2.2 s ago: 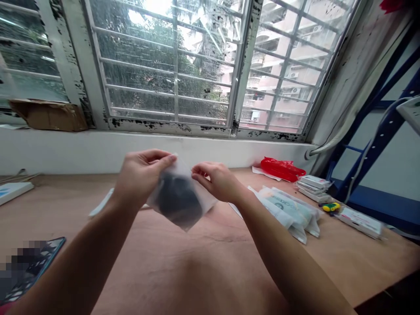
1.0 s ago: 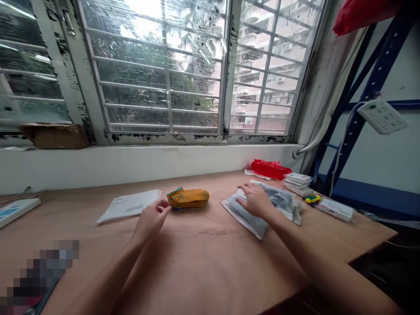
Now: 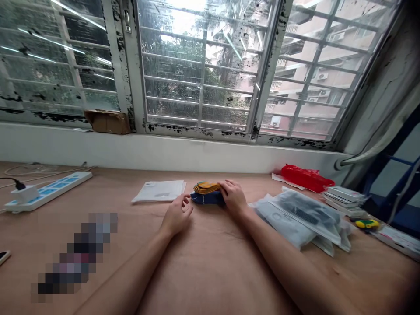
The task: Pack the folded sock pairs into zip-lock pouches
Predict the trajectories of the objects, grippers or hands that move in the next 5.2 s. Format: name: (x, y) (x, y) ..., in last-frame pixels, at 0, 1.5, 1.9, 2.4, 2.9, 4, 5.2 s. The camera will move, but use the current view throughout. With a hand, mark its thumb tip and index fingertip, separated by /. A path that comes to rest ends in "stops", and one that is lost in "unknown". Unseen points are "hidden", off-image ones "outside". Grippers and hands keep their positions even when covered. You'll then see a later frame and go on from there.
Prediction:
stack of yellow socks: (208, 187) (211, 212) (219, 216) (231, 213) (219, 211) (222, 207) (242, 155)
frosted zip-lock pouch: (159, 191) (159, 191) (159, 191) (166, 189) (181, 187) (200, 201) (221, 222)
left hand: (192, 206)/(192, 198) (211, 219)/(208, 208) (212, 214)/(209, 205) (149, 194)/(149, 194) (173, 183)/(172, 185) (202, 192)/(206, 198) (213, 214)/(213, 221)
right hand: (221, 187)/(218, 183) (209, 225)/(210, 210) (217, 215)/(217, 213) (225, 209)/(225, 208) (221, 212)/(215, 208) (225, 207)/(219, 202) (252, 148)/(244, 139)

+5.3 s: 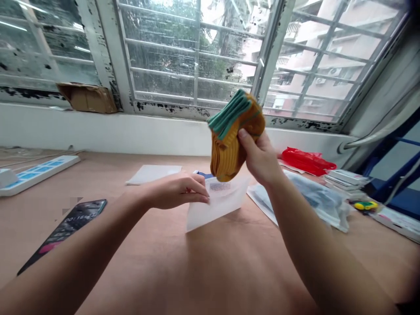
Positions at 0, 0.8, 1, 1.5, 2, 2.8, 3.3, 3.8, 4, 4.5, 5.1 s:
stack of yellow socks: (234, 136) (219, 181) (217, 180) (208, 183) (208, 191) (202, 198) (198, 201) (200, 195) (206, 195) (302, 188) (283, 188)
frosted zip-lock pouch: (217, 202) (212, 197) (208, 195) (209, 197) (204, 199) (200, 195) (197, 198) (202, 192) (206, 193) (302, 188) (288, 189)
left hand: (209, 202)/(210, 209) (202, 182)/(202, 185) (199, 178)/(201, 178) (194, 178)/(200, 174) (197, 181)/(199, 178) (182, 176)/(187, 180) (194, 184)/(196, 184) (180, 176)/(183, 182) (190, 182)/(193, 182) (193, 183)/(194, 178) (189, 196)/(191, 190)
right hand: (240, 128)/(233, 118) (225, 190)/(221, 187) (220, 186)/(219, 187) (213, 189)/(218, 190) (203, 191)/(207, 190) (216, 179)/(220, 183) (190, 181)/(191, 184) (226, 194)/(227, 182) (218, 197)/(220, 197) (280, 196)/(282, 194) (243, 182)/(245, 166)

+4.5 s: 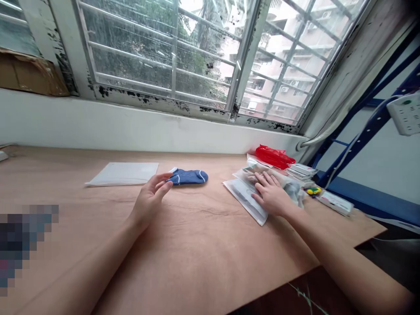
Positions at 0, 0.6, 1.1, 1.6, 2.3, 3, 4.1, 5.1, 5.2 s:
stack of yellow socks: (273, 180) (259, 183) stops
stack of blue socks: (188, 177) (188, 177) (176, 178) (182, 189) (198, 204) (201, 206) (225, 142) (214, 128) (216, 126)
frosted zip-lock pouch: (273, 180) (263, 184) stops
frosted zip-lock pouch: (124, 174) (124, 174) (124, 174) (124, 174) (124, 174) (155, 169) (177, 189) (195, 198) (192, 203)
left hand: (173, 181)/(174, 175) (168, 195)/(170, 189) (167, 196)/(169, 186) (178, 189)/(174, 185) (187, 196)/(186, 191) (144, 173)/(146, 174) (156, 193)/(161, 201) (180, 184)/(187, 189) (181, 184)/(188, 189)
right hand: (255, 189)/(257, 187) (223, 178)/(225, 163) (186, 180)/(184, 178) (190, 203)/(190, 184) (191, 204)/(189, 189) (193, 204)/(191, 198) (225, 130)/(220, 130) (214, 122)/(214, 122) (216, 121)/(216, 120)

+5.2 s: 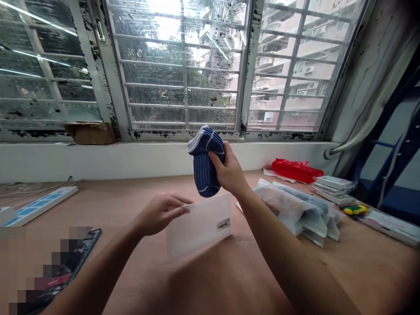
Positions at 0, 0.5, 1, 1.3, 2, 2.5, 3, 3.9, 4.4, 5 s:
stack of blue socks: (207, 161) (206, 163) (205, 186) (210, 195) (200, 204) (193, 210) (194, 216) (189, 218) (184, 210) (220, 185)
frosted zip-lock pouch: (199, 226) (214, 222) (214, 216) (204, 214) (198, 214) (195, 219) (196, 223) (196, 214) (185, 208) (219, 185)
left hand: (189, 209)/(195, 212) (203, 208)/(205, 216) (196, 212)/(204, 212) (193, 205)/(195, 204) (179, 201)/(186, 197) (194, 219)/(194, 204) (192, 214)/(192, 199) (184, 207)/(189, 211) (163, 198)/(168, 199) (168, 200)/(171, 196)
right hand: (212, 152)/(213, 151) (211, 155)/(211, 153) (203, 183)/(197, 177) (216, 198)/(206, 193) (199, 203)/(198, 205) (192, 214)/(196, 215) (190, 220)/(188, 216) (175, 206)/(177, 209) (215, 193)/(216, 196) (232, 198)/(233, 201)

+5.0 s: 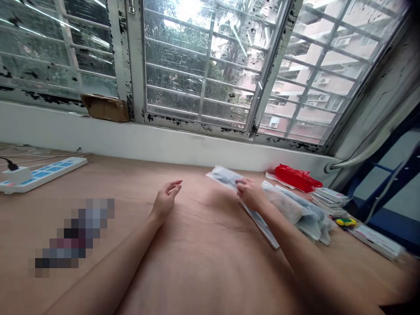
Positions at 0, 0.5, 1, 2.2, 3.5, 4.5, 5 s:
stack of blue socks: (228, 179) (224, 188) (231, 189) stops
frosted zip-lock pouch: (227, 179) (224, 188) (230, 189) stops
left hand: (181, 184)/(182, 182) (193, 208)/(195, 204) (193, 208)/(194, 198) (192, 213)/(193, 203) stops
right hand: (238, 192)/(238, 195) (219, 205)/(218, 195) (219, 212)/(216, 200) (218, 217)/(215, 205) (219, 218)/(215, 201) (219, 217)/(218, 197) (219, 209)/(226, 191)

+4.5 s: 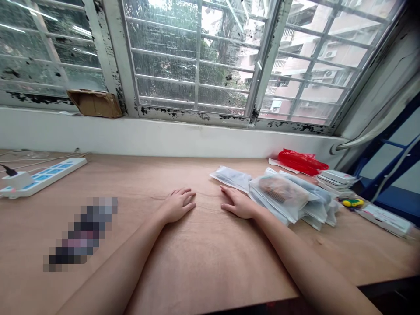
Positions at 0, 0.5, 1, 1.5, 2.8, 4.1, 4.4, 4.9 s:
stack of blue socks: (233, 179) (233, 179) (205, 189) (193, 189) (208, 188) (232, 200) (230, 185) (209, 180)
frosted zip-lock pouch: (232, 179) (232, 179) (204, 189) (192, 188) (206, 186) (168, 184) (162, 184) (155, 182)
left hand: (195, 203)/(196, 195) (196, 203)/(196, 194) (196, 192)/(200, 194) (215, 200)/(218, 198) (195, 192)/(197, 191) (172, 190)/(174, 190) (176, 188)/(175, 181) (177, 191)/(177, 188)
right hand: (222, 207)/(220, 187) (222, 199)/(228, 181) (216, 204)/(213, 186) (213, 199)/(214, 204) (218, 193)/(214, 186) (227, 184)/(224, 187) (222, 172)/(222, 171) (213, 191)/(212, 180)

